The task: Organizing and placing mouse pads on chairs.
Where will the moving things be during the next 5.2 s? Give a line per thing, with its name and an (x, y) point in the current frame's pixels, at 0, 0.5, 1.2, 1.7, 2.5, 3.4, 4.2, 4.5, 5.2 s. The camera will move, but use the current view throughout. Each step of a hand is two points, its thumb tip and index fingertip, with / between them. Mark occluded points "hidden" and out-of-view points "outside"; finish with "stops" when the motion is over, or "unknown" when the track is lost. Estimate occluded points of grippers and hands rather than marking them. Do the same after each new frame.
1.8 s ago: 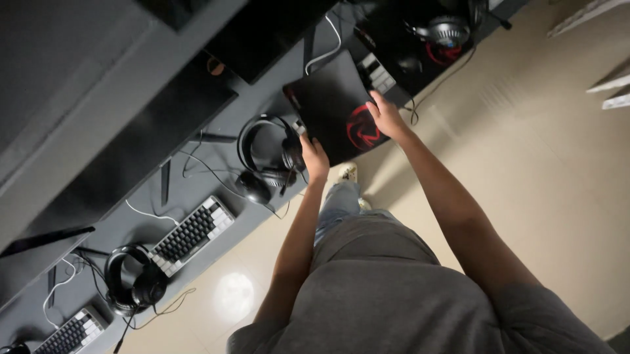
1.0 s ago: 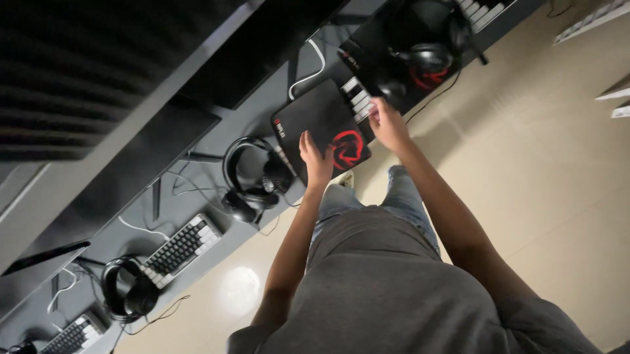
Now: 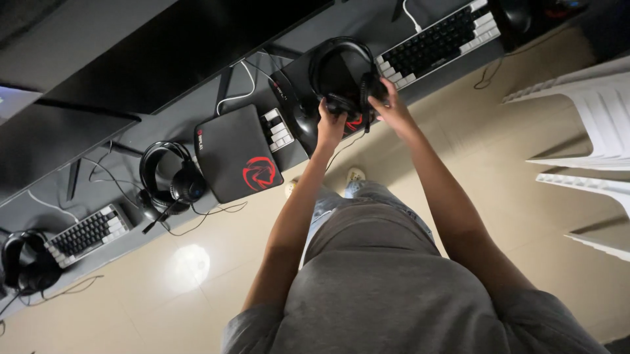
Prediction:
black mouse pad with red dragon logo: (320, 96) (320, 96) (320, 96) (253, 111) (197, 129) (57, 154) (235, 138) (223, 142) (240, 139)
black headset with microphone: (345, 77) (333, 78) (400, 55) stops
black computer mouse: (305, 119) (305, 119) (277, 118) (275, 116) (279, 119) (299, 101) (355, 94) stops
left hand: (345, 114)/(323, 97) (331, 122)/(318, 107) (298, 149)/(286, 142) (292, 139)/(291, 139) (281, 139)/(278, 137) (255, 138)/(257, 138) (267, 142)/(267, 141) (262, 155)/(260, 153) (270, 165)/(266, 161)
right hand: (370, 100)/(381, 77) (372, 86)/(381, 68) (299, 137)/(284, 118) (296, 133)/(284, 114) (293, 127)/(281, 104) (326, 120)/(306, 104) (338, 135)/(340, 118) (331, 125)/(333, 108) (334, 136)/(336, 118)

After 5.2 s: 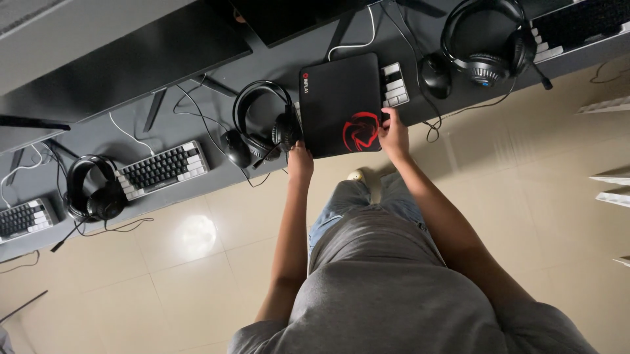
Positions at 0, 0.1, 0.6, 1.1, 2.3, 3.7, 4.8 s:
black mouse pad with red dragon logo: (341, 105) (341, 104) (343, 111) (341, 125) (436, 118) (393, 89) (351, 109)
black headset with microphone: hidden hidden hidden hidden hidden (527, 30) (484, 54)
left hand: (306, 149)/(302, 144) (307, 148)/(302, 144) (319, 142)/(308, 141) (309, 140)/(307, 139) (377, 116)/(380, 114) (363, 124)/(347, 113) (461, 94)/(443, 72)
right hand: (378, 127)/(384, 109) (379, 127)/(386, 112) (380, 115)/(387, 115) (374, 115)/(379, 113) (491, 109)/(495, 101) (442, 91)/(448, 81) (489, 79)/(499, 51)

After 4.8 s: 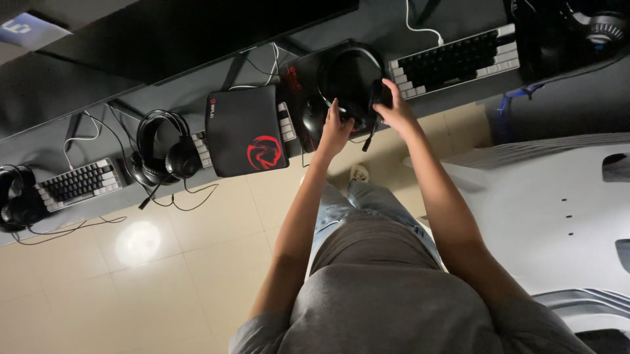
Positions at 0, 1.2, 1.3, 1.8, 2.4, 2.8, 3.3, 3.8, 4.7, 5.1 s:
black mouse pad with red swirl logo: (327, 96) (327, 96) (327, 96) (286, 104) (285, 103) (272, 115) (217, 143) (148, 193) (220, 185) (224, 184)
black headset with microphone: (352, 85) (374, 123) stops
black computer mouse: (314, 116) (287, 128) (288, 127) (289, 122) (292, 124) (280, 136) (292, 140) (293, 144) (256, 207) (256, 207)
left hand: (352, 119)/(335, 97) (311, 155)/(295, 146) (309, 155)/(299, 148) (311, 147)/(300, 139) (307, 131)/(303, 122) (302, 134)/(301, 117) (296, 144)/(294, 121) (262, 161)/(260, 139) (248, 175)/(247, 155) (251, 171)/(242, 156)
right hand: (374, 107)/(383, 79) (300, 139)/(291, 120) (302, 139)/(293, 120) (306, 131)/(304, 115) (319, 136)/(307, 111) (310, 136)/(306, 110) (321, 135)/(321, 107) (333, 138)/(336, 111) (316, 166)/(324, 150) (318, 163)/(327, 148)

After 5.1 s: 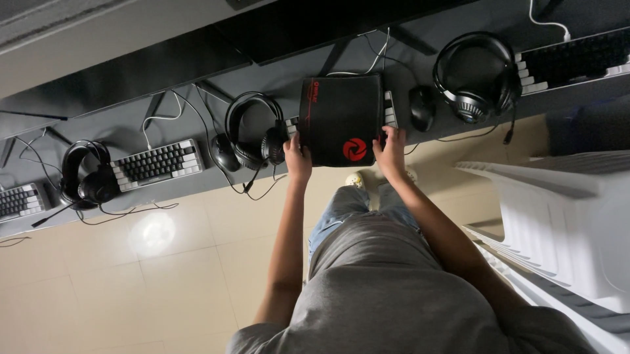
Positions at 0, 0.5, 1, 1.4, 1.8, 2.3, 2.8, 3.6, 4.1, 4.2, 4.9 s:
black mouse pad with red swirl logo: (341, 121) (344, 122) (344, 121) (347, 120) (342, 125) (353, 127) (435, 117) (436, 83) (411, 81) (410, 78) (399, 77)
black computer mouse: (626, 16) (626, 16) (626, 16) (626, 16) (626, 16) (626, 16) (626, 16) (626, 16) (626, 16) (626, 16) (553, 27)
left hand: (304, 148)/(297, 132) (309, 148)/(305, 135) (313, 150)/(304, 135) (318, 145)/(306, 133) (315, 137)/(305, 137) (325, 130)/(317, 130) (383, 116)/(376, 115) (400, 105)/(395, 96) (371, 111)/(362, 103) (376, 112)/(360, 99) (469, 85)/(480, 58)
right hand: (374, 141)/(384, 125) (377, 144)/(384, 145) (380, 136)/(387, 138) (379, 134)/(389, 135) (372, 124)/(382, 123) (384, 119)/(391, 109) (481, 118)/(490, 106) (472, 86)/(477, 74) (456, 81)/(458, 69) (462, 77)/(465, 66) (500, 51)/(502, 29)

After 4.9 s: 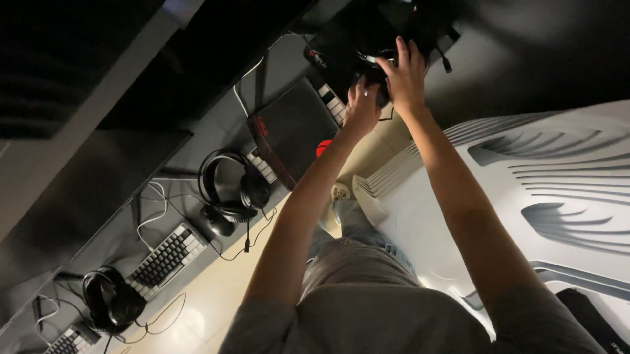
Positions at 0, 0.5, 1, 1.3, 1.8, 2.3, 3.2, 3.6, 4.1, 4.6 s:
black mouse pad with red dragon logo: (349, 54) (349, 54) (356, 39) (367, 32) (359, 32) (359, 43) (348, 50) (300, 107) (283, 163) (258, 188)
black computer mouse: (368, 87) (374, 84) (371, 76) (376, 74) (374, 75) (382, 78) (388, 68) (385, 70) (388, 84) (388, 84)
left hand: (377, 109)/(376, 82) (383, 103)/(360, 83) (377, 86)/(360, 84) (379, 84)/(379, 85) (376, 78)/(369, 82) (369, 87)/(357, 83) (347, 94)/(347, 83) (329, 112)/(328, 103) (313, 143)/(310, 130) (299, 160)/(287, 141)
right hand: (388, 75)/(379, 57) (382, 83)/(375, 71) (377, 91)/(374, 63) (379, 88)/(381, 61) (375, 89)/(378, 63) (376, 92)/(379, 63) (378, 80)/(381, 53) (379, 87)/(384, 61) (370, 117)/(376, 106) (362, 124)/(365, 110)

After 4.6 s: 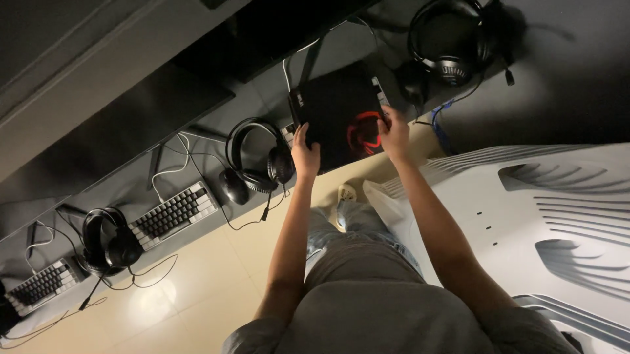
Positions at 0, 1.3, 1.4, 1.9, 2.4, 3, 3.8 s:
black mouse pad with red dragon logo: (341, 116) (339, 123) (339, 123) (329, 140) (332, 209) (356, 263) (187, 207)
left hand: (313, 144)/(306, 123) (316, 147)/(303, 145) (315, 143)/(305, 147) (304, 150)/(297, 149) (307, 208)/(301, 199) (332, 256)/(327, 244) (151, 198)/(156, 188)
right hand: (378, 119)/(384, 106) (375, 124)/(384, 117) (373, 120)/(382, 115) (357, 134)/(366, 125) (365, 223)/(373, 217) (383, 290)/(389, 286) (188, 245)/(191, 235)

